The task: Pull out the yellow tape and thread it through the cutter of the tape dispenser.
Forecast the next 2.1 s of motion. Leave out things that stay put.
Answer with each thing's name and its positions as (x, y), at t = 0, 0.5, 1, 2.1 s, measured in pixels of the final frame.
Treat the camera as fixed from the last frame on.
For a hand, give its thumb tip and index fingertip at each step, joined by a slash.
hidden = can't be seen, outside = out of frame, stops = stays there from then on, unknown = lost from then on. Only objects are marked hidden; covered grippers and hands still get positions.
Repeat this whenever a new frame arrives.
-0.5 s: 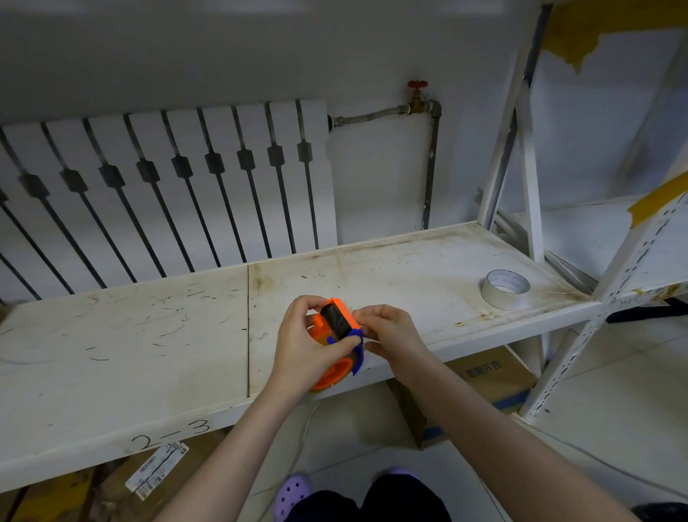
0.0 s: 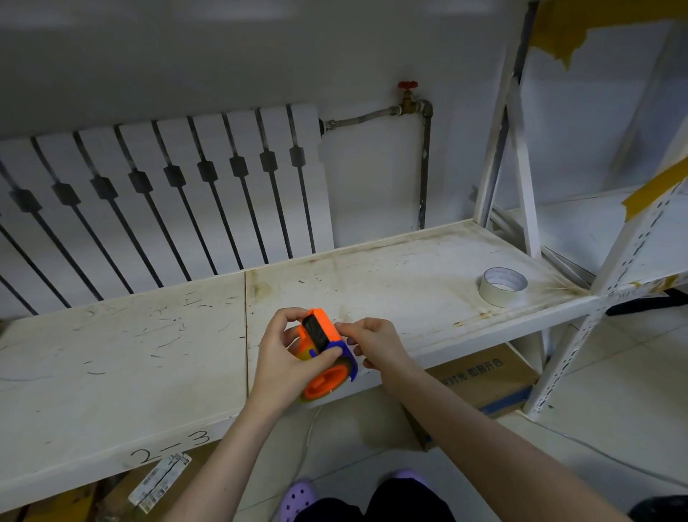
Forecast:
orange and blue tape dispenser with yellow tape: (324, 356) (311, 359) (312, 357) (435, 276)
left hand: (341, 349)/(312, 314) (327, 350)/(299, 319) (310, 312)/(281, 313) (338, 303)/(341, 298)
right hand: (336, 322)/(344, 334) (330, 338)/(320, 319) (311, 407)/(330, 323) (423, 301)/(458, 267)

